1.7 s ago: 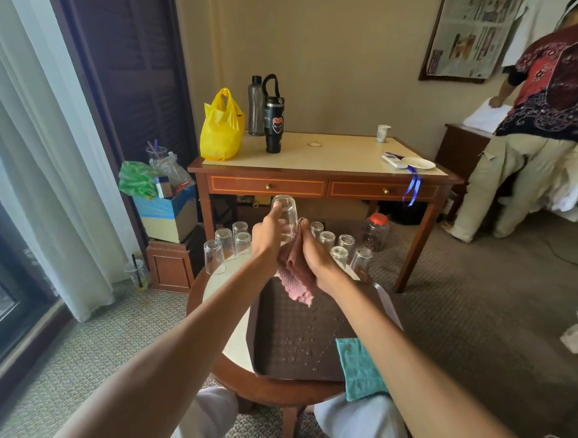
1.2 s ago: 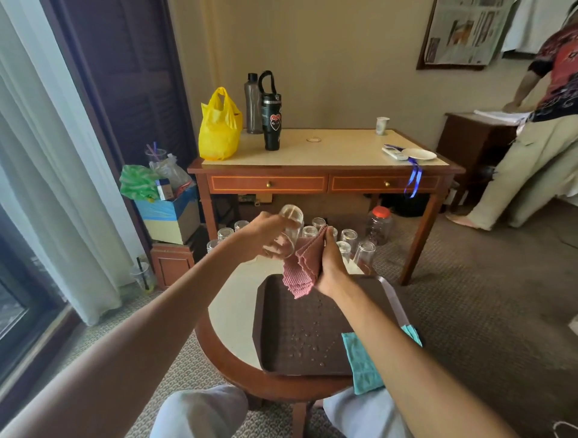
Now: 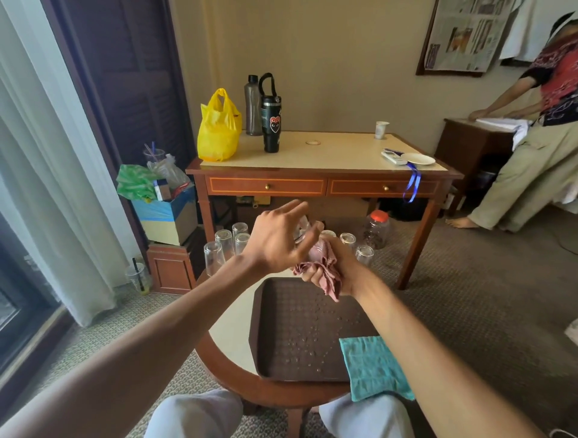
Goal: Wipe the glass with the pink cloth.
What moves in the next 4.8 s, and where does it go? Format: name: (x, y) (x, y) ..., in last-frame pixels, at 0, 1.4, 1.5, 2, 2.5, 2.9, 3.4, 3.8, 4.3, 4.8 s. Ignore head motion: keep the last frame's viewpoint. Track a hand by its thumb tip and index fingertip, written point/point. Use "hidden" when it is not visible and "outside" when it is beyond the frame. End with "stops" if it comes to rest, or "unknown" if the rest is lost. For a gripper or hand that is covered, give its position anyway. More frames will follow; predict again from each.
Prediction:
pink cloth: (322, 265) (309, 254) (310, 252) (305, 255) (303, 259) (284, 256) (300, 288) (289, 302) (282, 314) (282, 306)
clear drinking glass: (304, 232) (288, 227) (288, 225) (290, 229) (275, 228) (269, 228) (235, 267) (226, 302) (224, 315) (224, 315)
left hand: (319, 220)/(304, 223) (277, 197)/(284, 212) (289, 193)/(287, 207) (285, 201)/(287, 214) (289, 209)/(281, 218) (257, 202)/(260, 221) (244, 241)/(230, 240) (242, 290)/(229, 285) (251, 278)/(241, 283) (258, 289)/(262, 293)
right hand: (310, 234)/(295, 257) (317, 207)/(296, 237) (309, 212)/(293, 239) (316, 217)/(293, 241) (293, 232)/(275, 255) (299, 215)/(284, 240) (295, 245)/(288, 265) (286, 277)/(278, 293) (283, 287)/(266, 312) (290, 270)/(268, 290)

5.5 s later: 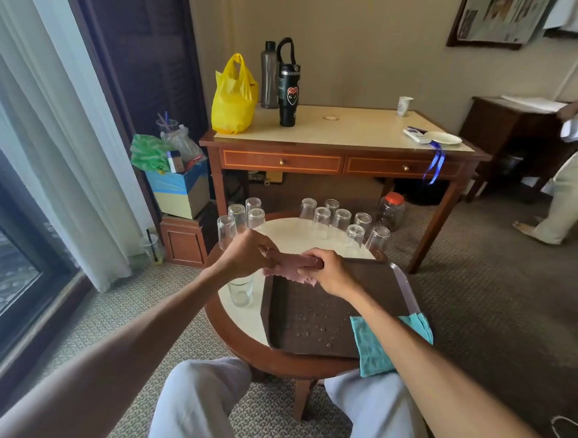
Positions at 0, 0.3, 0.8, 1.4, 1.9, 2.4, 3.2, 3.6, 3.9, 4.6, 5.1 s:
pink cloth: (292, 266) (289, 266) (285, 271) (283, 272) (282, 269) (303, 278) (303, 260) (299, 259) (296, 254) (304, 250) (300, 240)
clear drinking glass: (240, 287) (240, 287) (240, 287) (239, 282) (246, 262) (282, 257) (299, 252) (299, 252) (291, 255) (304, 240) (298, 240)
left hand: (274, 265)/(278, 251) (273, 252)/(274, 249) (270, 254)/(273, 246) (244, 301)/(236, 264) (256, 281)/(254, 251) (281, 276)/(295, 242) (290, 221)/(297, 237) (286, 226)/(298, 237) (286, 226)/(294, 251) (285, 210)/(292, 227) (290, 217)/(295, 230)
right hand: (299, 271)/(299, 261) (299, 265)/(295, 262) (274, 271)/(275, 259) (277, 266)/(275, 272) (274, 255)/(274, 274) (295, 266)/(287, 270) (292, 248)/(298, 255) (301, 249)/(302, 260) (307, 242)/(314, 252) (303, 241)/(300, 261) (307, 235)/(307, 233)

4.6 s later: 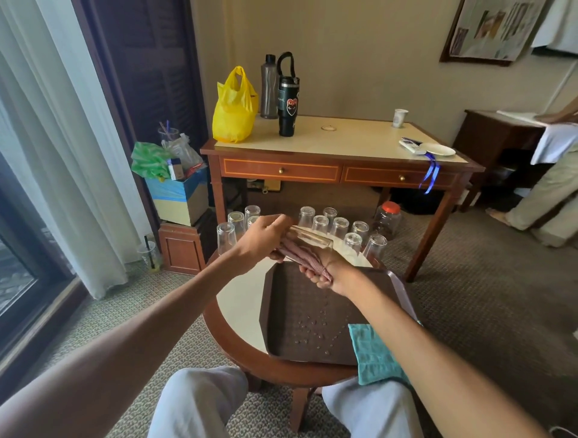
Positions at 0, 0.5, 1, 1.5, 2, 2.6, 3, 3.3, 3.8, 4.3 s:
pink cloth: (303, 256) (300, 248) (298, 248) (303, 251) (304, 236) (313, 235) (326, 257) (313, 244) (304, 248) (299, 232)
clear drinking glass: (304, 247) (298, 247) (293, 247) (302, 240) (304, 234) (312, 235) (326, 246) (311, 244) (304, 231) (299, 230)
left hand: (286, 217)/(292, 234) (290, 224)/(295, 237) (288, 214)/(296, 235) (287, 209)/(291, 225) (293, 210)/(299, 221) (306, 213)/(313, 227) (315, 214)/(313, 231) (306, 221)/(312, 233) (290, 203)/(293, 214) (284, 206)/(291, 215)
right hand: (303, 248)/(299, 267) (307, 242)/(306, 240) (324, 236)/(321, 248) (300, 238)/(294, 267) (325, 231)/(324, 233) (337, 221)/(334, 230) (317, 247)/(318, 273) (334, 236)/(338, 244) (299, 229)/(292, 251) (327, 231)/(322, 233)

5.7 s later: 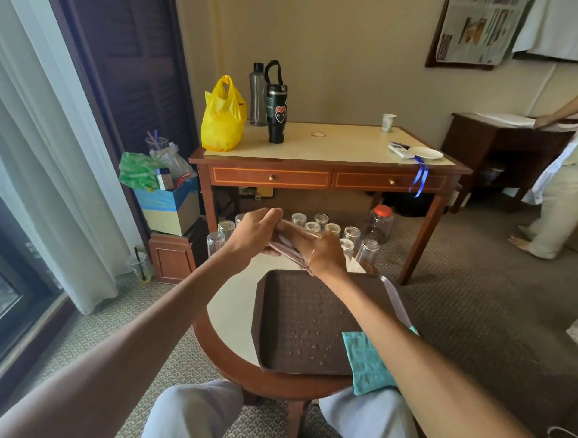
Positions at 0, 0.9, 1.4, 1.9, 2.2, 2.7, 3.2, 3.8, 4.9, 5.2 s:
pink cloth: (289, 247) (294, 243) (292, 234) (289, 236) (291, 235) (300, 262) (292, 259) (284, 260) (373, 242) (374, 247)
clear drinking glass: (292, 243) (296, 237) (291, 232) (286, 238) (287, 233) (235, 227) (236, 242) (240, 250) stops
left hand: (278, 210)/(282, 226) (280, 215)/(287, 219) (280, 210)/(284, 218) (278, 212)/(286, 232) (276, 213)/(284, 221) (225, 212)/(227, 217) (245, 235)/(232, 223) (250, 247)/(235, 236) (351, 253)/(337, 235) (349, 250)/(337, 240)
right hand: (289, 239)/(301, 247) (286, 227)/(296, 241) (296, 229)/(306, 237) (317, 227)/(316, 233) (302, 232)/(302, 237) (297, 249)/(297, 260) (297, 255)/(292, 254) (287, 237)/(275, 256) (379, 223)/(377, 233) (389, 236)/(389, 242)

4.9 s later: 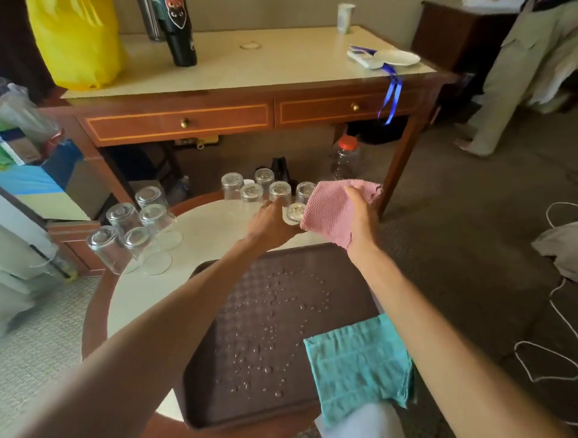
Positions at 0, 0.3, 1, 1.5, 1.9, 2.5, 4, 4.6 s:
pink cloth: (336, 210) (339, 215) (314, 231) (246, 248) (248, 238) (241, 245) (224, 222) (200, 222)
clear drinking glass: (294, 217) (295, 217) (233, 248) (171, 264) (173, 241) (222, 237) (200, 220) (180, 218)
left hand: (308, 226)/(287, 201) (305, 221)/(289, 207) (229, 226)/(219, 227) (157, 237)/(161, 236) (159, 213)/(177, 186) (218, 187)/(229, 211) (187, 156)/(178, 177) (151, 159)/(165, 166)
right hand: (343, 182)/(341, 196) (358, 197)/(359, 204) (345, 198)/(329, 214) (262, 204)/(256, 225) (262, 186)/(250, 220) (273, 156)/(227, 202) (273, 156)/(193, 177) (173, 172)/(185, 163)

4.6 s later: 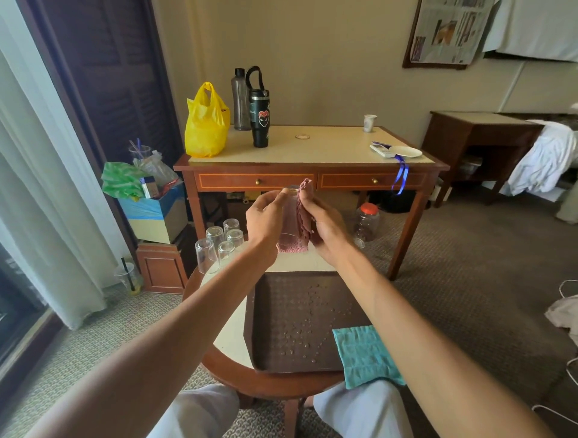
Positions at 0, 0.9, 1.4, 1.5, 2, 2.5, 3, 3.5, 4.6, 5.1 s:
pink cloth: (299, 219) (299, 217) (289, 210) (291, 210) (289, 237) (296, 214) (280, 229) (283, 234) (271, 226) (280, 216)
clear drinking glass: (289, 218) (287, 207) (283, 209) (284, 210) (281, 201) (283, 206) (277, 209) (275, 202) (263, 197) (270, 194)
left hand: (286, 191)/(288, 195) (288, 177)/(279, 182) (267, 192)/(286, 201) (270, 191)/(292, 202) (270, 176)/(288, 194) (280, 171)/(291, 183) (269, 179)/(270, 196) (272, 176)/(276, 188) (252, 180)/(255, 185) (268, 176)/(273, 184)
right hand: (297, 195)/(294, 195) (305, 184)/(283, 193) (282, 193)/(285, 191) (290, 177)/(285, 182) (297, 192)/(272, 203) (298, 167)/(282, 177) (280, 204)/(276, 203) (294, 182)/(265, 212) (265, 201)/(264, 191) (283, 167)/(259, 197)

